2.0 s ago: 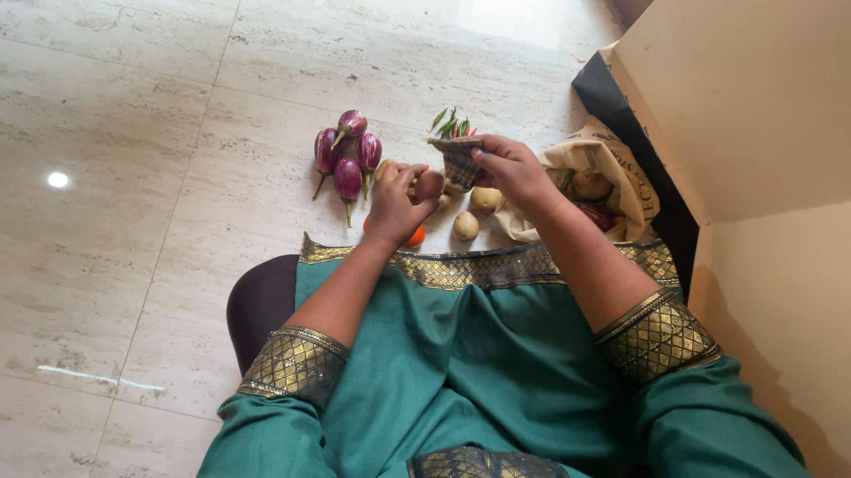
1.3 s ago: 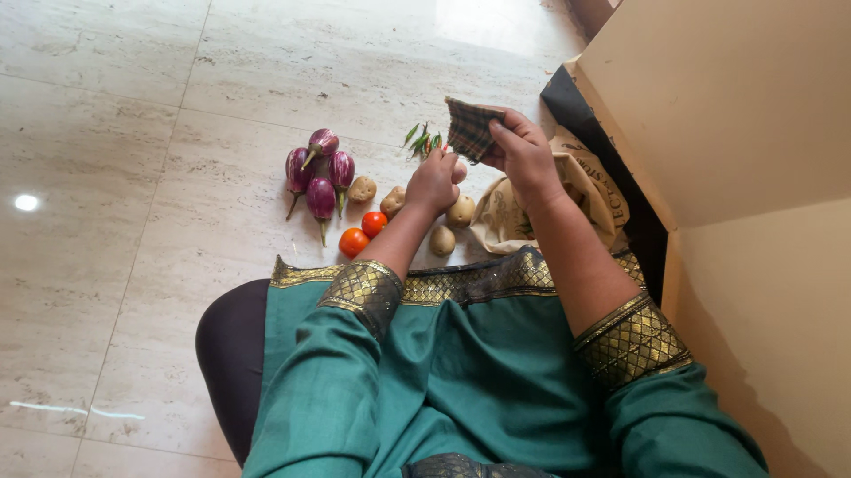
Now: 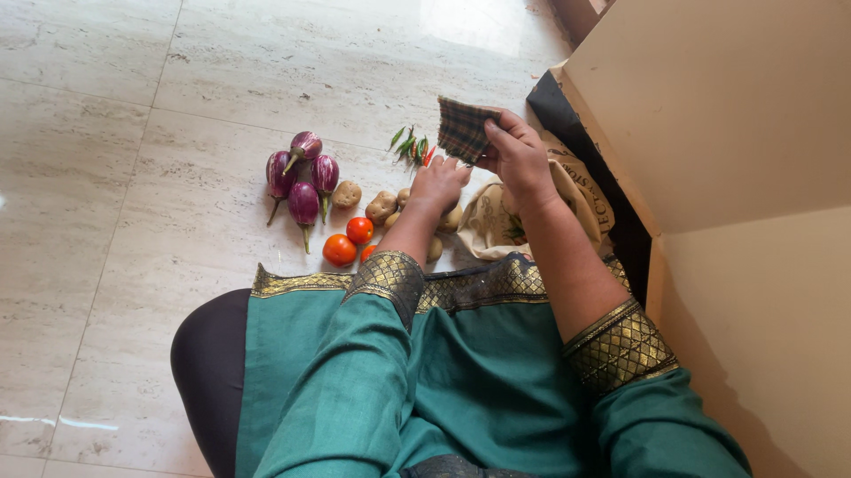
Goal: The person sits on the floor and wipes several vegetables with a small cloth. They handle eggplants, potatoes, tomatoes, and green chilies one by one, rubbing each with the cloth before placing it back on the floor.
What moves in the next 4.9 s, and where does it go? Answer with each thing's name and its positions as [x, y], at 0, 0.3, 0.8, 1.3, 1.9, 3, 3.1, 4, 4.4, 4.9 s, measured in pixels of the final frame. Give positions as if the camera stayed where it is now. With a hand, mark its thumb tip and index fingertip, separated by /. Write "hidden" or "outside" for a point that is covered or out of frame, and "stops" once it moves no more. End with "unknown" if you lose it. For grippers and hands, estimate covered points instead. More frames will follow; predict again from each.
small plaid cloth: [463, 129] [465, 127] [466, 123] [505, 97] [508, 96] [495, 130] [465, 138] [440, 175] [408, 168] [438, 171]
striped purple eggplant: hidden hidden hidden hidden hidden [451, 171] [434, 171] [414, 186] [411, 183] [406, 179]
left hand: [463, 180]/[465, 177] [462, 179]/[468, 173] [462, 178]/[469, 171] [512, 202]/[507, 198] [529, 232]/[532, 224] [439, 185]/[442, 206] [420, 193]/[425, 210] [398, 201]/[399, 212] [389, 196]/[395, 213] [384, 190]/[393, 212]
right hand: [491, 123]/[477, 115] [495, 121]/[481, 112] [495, 119]/[480, 110] [539, 96]/[522, 84] [542, 93]/[525, 81] [492, 117]/[504, 110] [468, 146]/[466, 129] [448, 186]/[423, 154] [428, 206]/[390, 182] [446, 180]/[423, 149]

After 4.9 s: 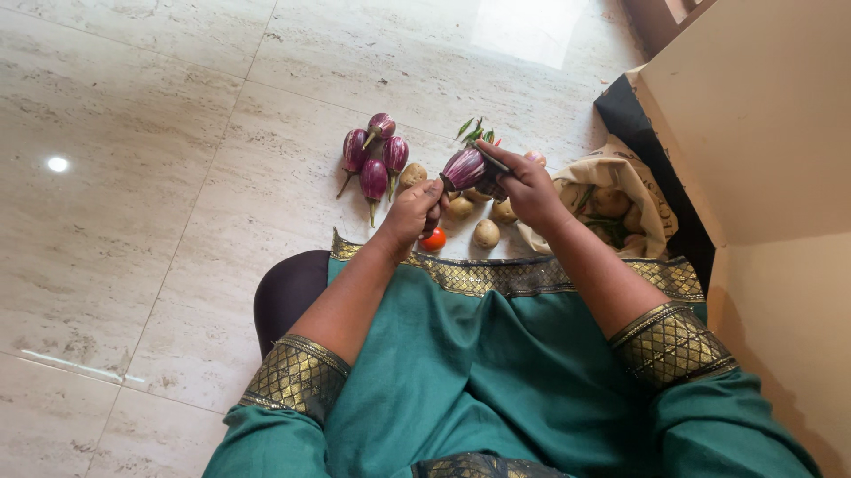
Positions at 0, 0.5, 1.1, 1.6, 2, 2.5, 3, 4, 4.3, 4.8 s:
small plaid cloth: [491, 167] [474, 159] [480, 177] [474, 157] [468, 154] [467, 157] [463, 158] [483, 172] [486, 175] [477, 169]
left hand: [437, 181]/[444, 203] [443, 190]/[441, 197] [431, 176]/[433, 198] [448, 187]/[443, 191] [440, 182]/[439, 196] [438, 175]/[440, 199] [434, 171]/[438, 196] [454, 186]/[437, 186] [457, 187]/[439, 188] [456, 191]/[443, 203]
right hand: [498, 177]/[478, 144] [486, 180]/[467, 151] [478, 169]/[462, 150] [479, 169]/[465, 143] [463, 191]/[445, 162] [472, 180]/[457, 151] [472, 176]/[457, 150] [487, 175]/[471, 155] stops

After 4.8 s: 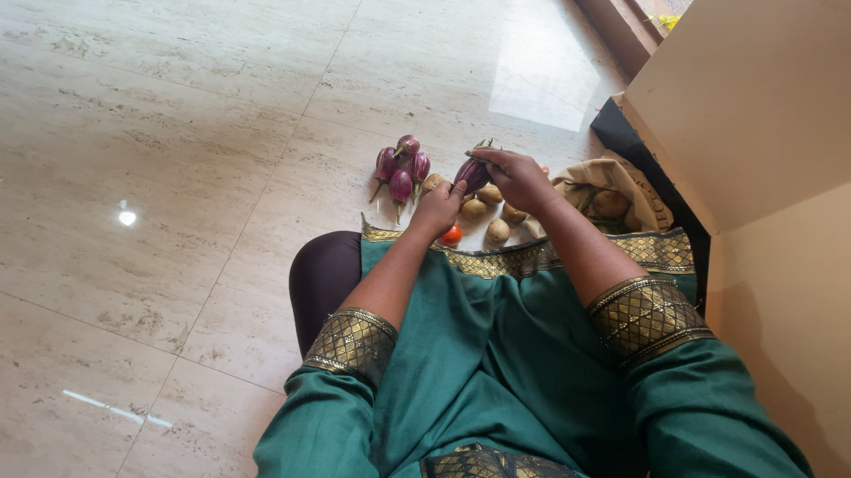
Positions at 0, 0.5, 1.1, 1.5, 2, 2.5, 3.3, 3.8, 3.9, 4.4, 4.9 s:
small plaid cloth: [480, 159] [487, 166] [480, 141] [471, 136] [468, 136] [458, 148] [457, 144] [455, 145] [455, 145] [465, 140] [456, 145]
striped purple eggplant: [472, 175] [481, 185] [473, 174] [464, 175] [467, 170] [459, 179] [456, 166] [453, 173] [454, 173] [465, 168] [456, 174]
left hand: [463, 183]/[454, 198] [471, 186]/[466, 211] [463, 173]/[468, 196] [459, 166]/[467, 190] [454, 170]/[461, 197] [449, 171]/[461, 196] [442, 162]/[456, 193] [440, 162]/[459, 194] [441, 163]/[460, 194] [448, 166]/[464, 198] [444, 161]/[460, 192]
right hand: [488, 167]/[474, 152] [495, 172]/[483, 165] [482, 166]/[469, 147] [476, 169]/[457, 149] [481, 159]/[466, 134] [475, 174]/[455, 151] [475, 165]/[460, 143] [474, 175]/[451, 152] [474, 172]/[452, 149] [478, 159]/[466, 132] [473, 171]/[454, 148]

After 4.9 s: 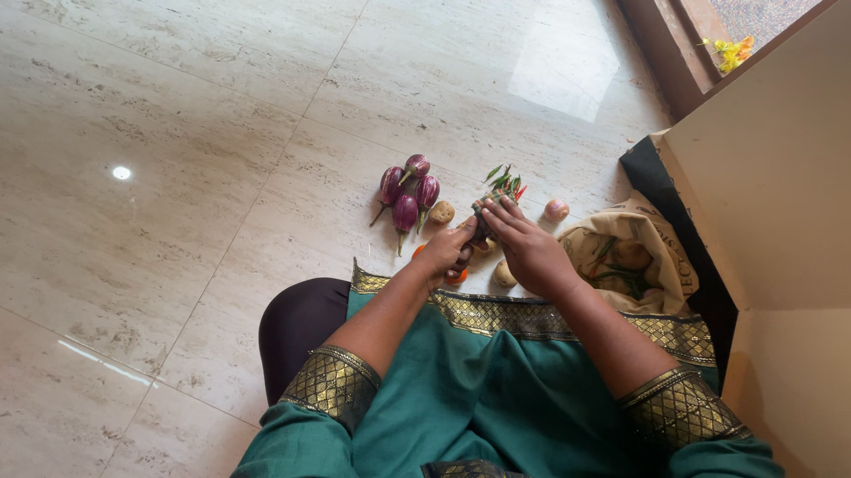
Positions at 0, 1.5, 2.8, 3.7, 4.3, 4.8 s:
small plaid cloth: [487, 207] [482, 207] [506, 209] [496, 198] stops
striped purple eggplant: [481, 230] [479, 225] [488, 215] stops
left hand: [469, 215]/[483, 249] [469, 217]/[476, 247] [487, 233]/[476, 232] [474, 216]/[481, 246] stops
right hand: [503, 238]/[485, 210] [499, 234]/[482, 207] [516, 217]/[498, 201] [508, 221]/[496, 195] stops

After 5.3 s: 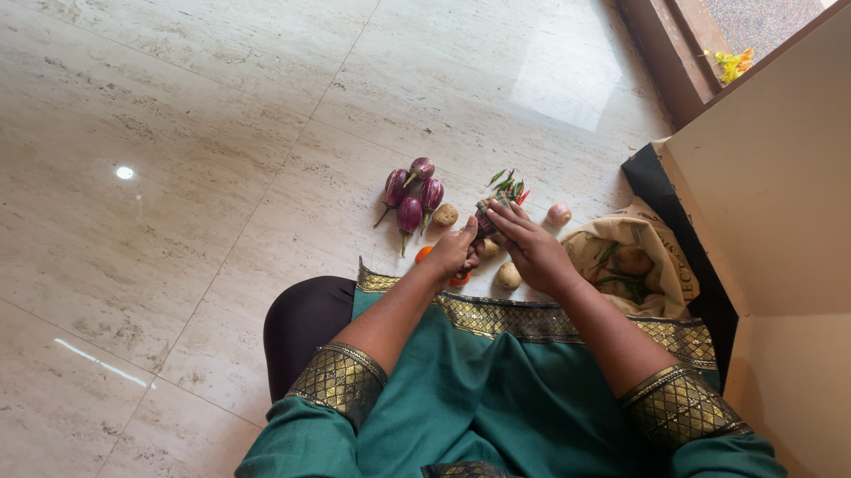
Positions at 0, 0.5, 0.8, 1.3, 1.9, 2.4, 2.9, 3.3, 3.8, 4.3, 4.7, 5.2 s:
small plaid cloth: [488, 210] [496, 206] [513, 218] [497, 204] [490, 202] [511, 208] [491, 199] [494, 191] [520, 215] [493, 200] [494, 205] [515, 218]
left hand: [472, 217]/[479, 248] [476, 220]/[478, 253] [482, 223]/[487, 255] [488, 227]/[483, 238] [475, 215]/[479, 244] [484, 224]/[486, 239] [472, 215]/[485, 234] [464, 206]/[482, 232] [486, 228]/[492, 233] [477, 233]/[470, 218] stops
right hand: [502, 238]/[488, 210] [510, 224]/[497, 204] [521, 216]/[507, 203] [511, 222]/[497, 201] [498, 232]/[486, 206] [524, 215]/[508, 198] [496, 236]/[486, 207] [498, 232]/[482, 208] [529, 211]/[512, 197] [495, 236]/[480, 206] [506, 222]/[493, 203] [524, 214]/[511, 202]

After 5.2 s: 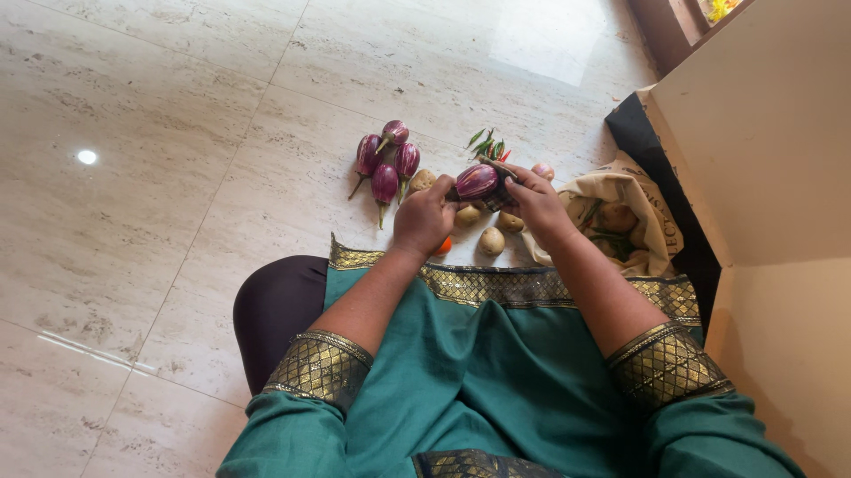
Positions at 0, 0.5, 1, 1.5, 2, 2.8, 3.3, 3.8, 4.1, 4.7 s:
small plaid cloth: [500, 185] [499, 180] [538, 156] [541, 153] [544, 145] [561, 137] [559, 136] [562, 138] [557, 147] [464, 169]
striped purple eggplant: [476, 182] [451, 170] [341, 170] [336, 201] [335, 202] [346, 209] stops
green chili: hidden hidden hidden hidden hidden hidden hidden [546, 250] [548, 228] hidden
left hand: [458, 203]/[454, 184] [445, 190]/[429, 179] [352, 182]/[343, 193] [353, 217]/[328, 228] [358, 211]/[316, 217] [552, 252]/[557, 245] [543, 252]/[544, 251] [549, 236]/[541, 240] [534, 223]/[536, 231] [445, 182]/[444, 182]
right hand: [509, 180]/[495, 167] [517, 173]/[501, 163] [561, 147]/[549, 136] [565, 145]/[552, 134] [568, 138]/[556, 126] [587, 132]/[576, 118] [587, 130]/[575, 116] [589, 133]/[576, 119] [569, 137]/[556, 125] [477, 207]/[459, 175]

